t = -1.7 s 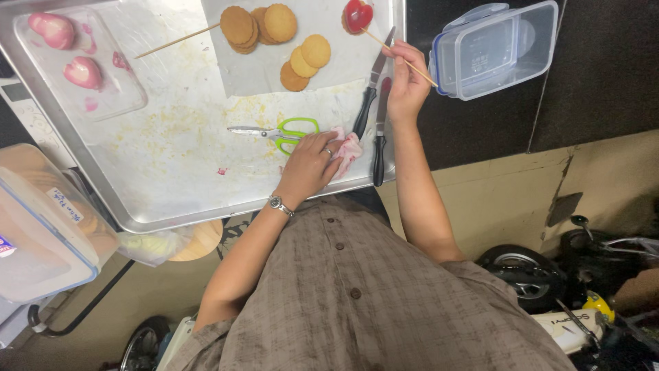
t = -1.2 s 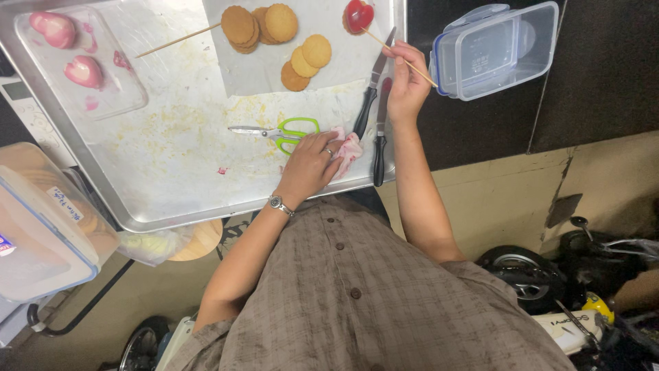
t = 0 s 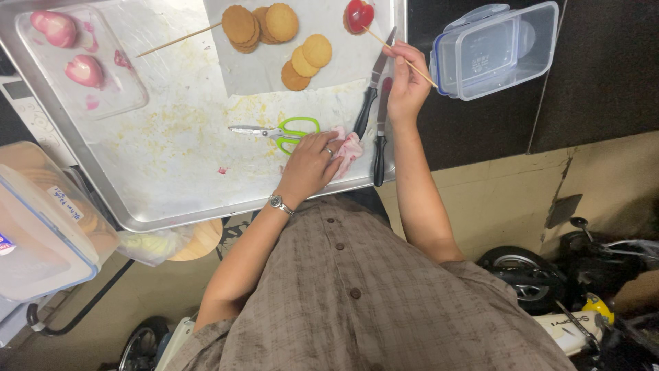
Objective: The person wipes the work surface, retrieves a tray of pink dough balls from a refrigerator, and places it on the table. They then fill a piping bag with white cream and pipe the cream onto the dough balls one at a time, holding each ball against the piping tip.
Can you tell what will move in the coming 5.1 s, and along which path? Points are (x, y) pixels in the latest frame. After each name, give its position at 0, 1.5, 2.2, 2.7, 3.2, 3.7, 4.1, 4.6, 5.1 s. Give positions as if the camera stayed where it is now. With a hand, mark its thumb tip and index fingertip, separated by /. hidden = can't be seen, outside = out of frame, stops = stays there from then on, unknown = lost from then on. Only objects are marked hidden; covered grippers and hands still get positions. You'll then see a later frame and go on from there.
wooden skewer: (399, 57) (390, 89) (439, 131) (444, 142) (444, 142) (444, 142) (444, 142) hidden hidden
pink cloth: (345, 150) (344, 156) (375, 140) (367, 121) (351, 126) (338, 118) (338, 173) stops
plastic bag with yellow packet: (154, 245) (154, 245) (154, 245) (154, 245) (154, 245) (154, 245) (154, 245) (154, 245) (117, 245)
left hand: (339, 161)/(339, 143) (337, 165)/(337, 149) (350, 170)/(354, 149) (331, 152)/(346, 140) (313, 156)/(327, 136) (316, 156)/(310, 142) (363, 217)/(358, 206) outside outside
right hand: (400, 57)/(393, 50) (388, 85)/(387, 81) (418, 143)/(416, 126) (365, 166)/(359, 152) (381, 156)/(376, 143) (546, 6)/outside outside (326, 155)/(322, 154) (147, 201)/(148, 185)

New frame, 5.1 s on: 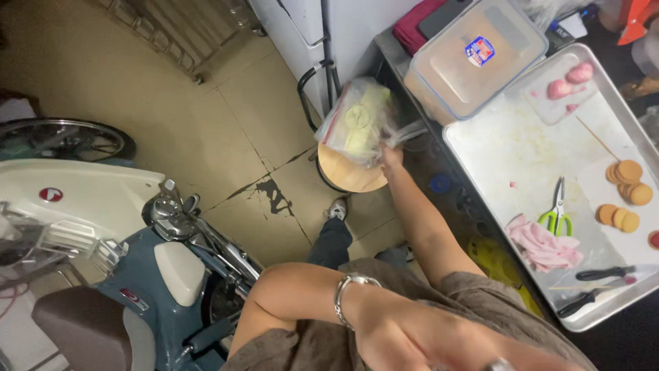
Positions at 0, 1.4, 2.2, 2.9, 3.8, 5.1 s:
plastic bag with yellow packet: (360, 122) (362, 144) (370, 188) (367, 152) (359, 148) (352, 140)
left hand: outside (352, 161)/(350, 144) (352, 170)/(344, 167) (321, 109)/(314, 110) (323, 104)/(324, 109) (65, 4)/outside
right hand: (378, 131)/(381, 128) (359, 134)/(358, 130) (414, 175)/(422, 171) (406, 144)/(412, 142) (397, 150)/(399, 135) (250, 22)/outside

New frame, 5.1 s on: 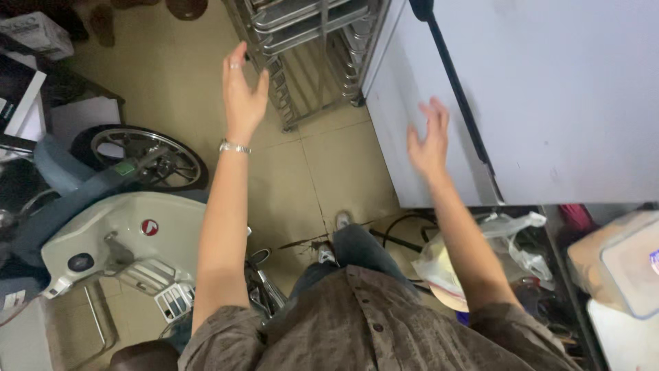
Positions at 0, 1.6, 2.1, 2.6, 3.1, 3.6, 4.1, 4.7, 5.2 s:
wheeled metal tray rack: (309, 52) outside outside outside stops
refrigerator door: (396, 62) (396, 62) (395, 2) (389, 14) outside outside outside outside outside
metal tray of pink dough balls: hidden hidden hidden hidden outside outside outside (378, 18) outside
clear plastic wrap: hidden hidden hidden hidden hidden hidden (414, 5) (381, 33) (372, 17)
left hand: (264, 73)/(243, 43) outside outside outside outside outside outside outside outside
right hand: (414, 129)/(422, 106) outside (427, 30)/(461, 20) (389, 55)/(409, 47) (315, 51)/(316, 48) outside (411, 15)/(410, 12) (347, 51)/(347, 53) (326, 49)/(330, 52)

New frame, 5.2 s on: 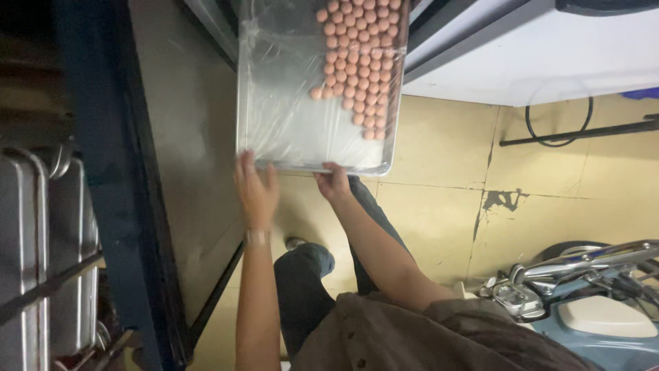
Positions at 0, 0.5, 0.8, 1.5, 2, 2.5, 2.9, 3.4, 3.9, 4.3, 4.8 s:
refrigerator door: (149, 185) (149, 185) (149, 185) (149, 185) (209, 178) (266, 144) (408, 133) (517, 76) hidden hidden hidden
metal tray of pink dough balls: (319, 77) (319, 79) (320, 81) (322, 155) (429, 223) (608, 272) outside outside outside outside outside
clear plastic wrap: (319, 77) (317, 83) (319, 86) (320, 153) (424, 219) (600, 268) outside outside outside outside outside
left hand: (273, 164)/(252, 149) (252, 106)/(246, 129) (253, 108)/(248, 129) (251, 209)/(249, 226) (205, 282)/(179, 274) (236, 232)/(191, 231) (414, 132)/(355, 132) (530, 149)/(497, 146) outside outside outside
right hand: (321, 155)/(321, 148) (342, 221)/(342, 225) (404, 106)/(402, 113) (398, 173)/(393, 184) (488, 283)/(471, 285) (613, 346)/(588, 334) outside outside outside outside outside

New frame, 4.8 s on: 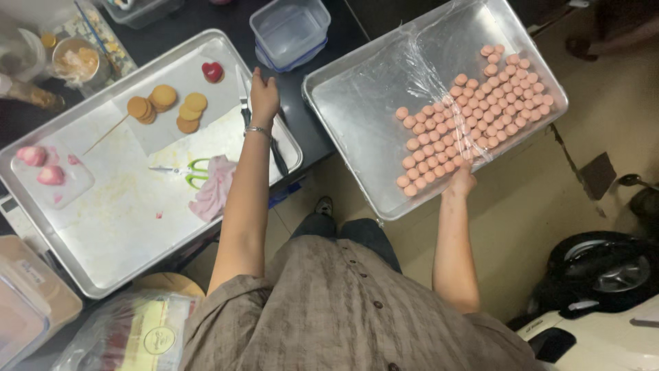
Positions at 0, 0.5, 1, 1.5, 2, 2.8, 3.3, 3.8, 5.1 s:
clear plastic container with blue-trimmed lid: (290, 31) (285, 20) (286, 5) outside outside outside outside outside hidden
metal tray of pink dough balls: (435, 105) (410, 79) (392, 86) (364, 63) (364, 63) (364, 63) hidden hidden hidden
clear plastic wrap: (435, 98) (410, 74) (391, 84) (364, 70) stops
left hand: (275, 69)/(263, 60) (257, 31)/(254, 36) (272, 17)/(256, 9) outside outside outside outside outside outside
right hand: (470, 148)/(458, 147) (445, 128)/(431, 131) (455, 145)/(441, 152) (459, 129)/(445, 137) (622, 14)/(603, 16) outside outside outside outside

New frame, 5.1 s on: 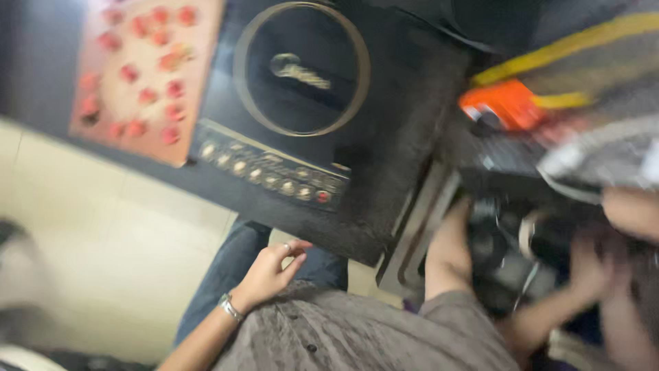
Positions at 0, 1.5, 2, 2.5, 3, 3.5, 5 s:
clear plastic wrap: (7, 1) (7, 1) (55, 45) (94, 82) (127, 113) (122, 117) (118, 49)
left hand: (303, 256)/(307, 246) outside outside outside outside outside outside
right hand: (471, 165)/(476, 159) outside unknown

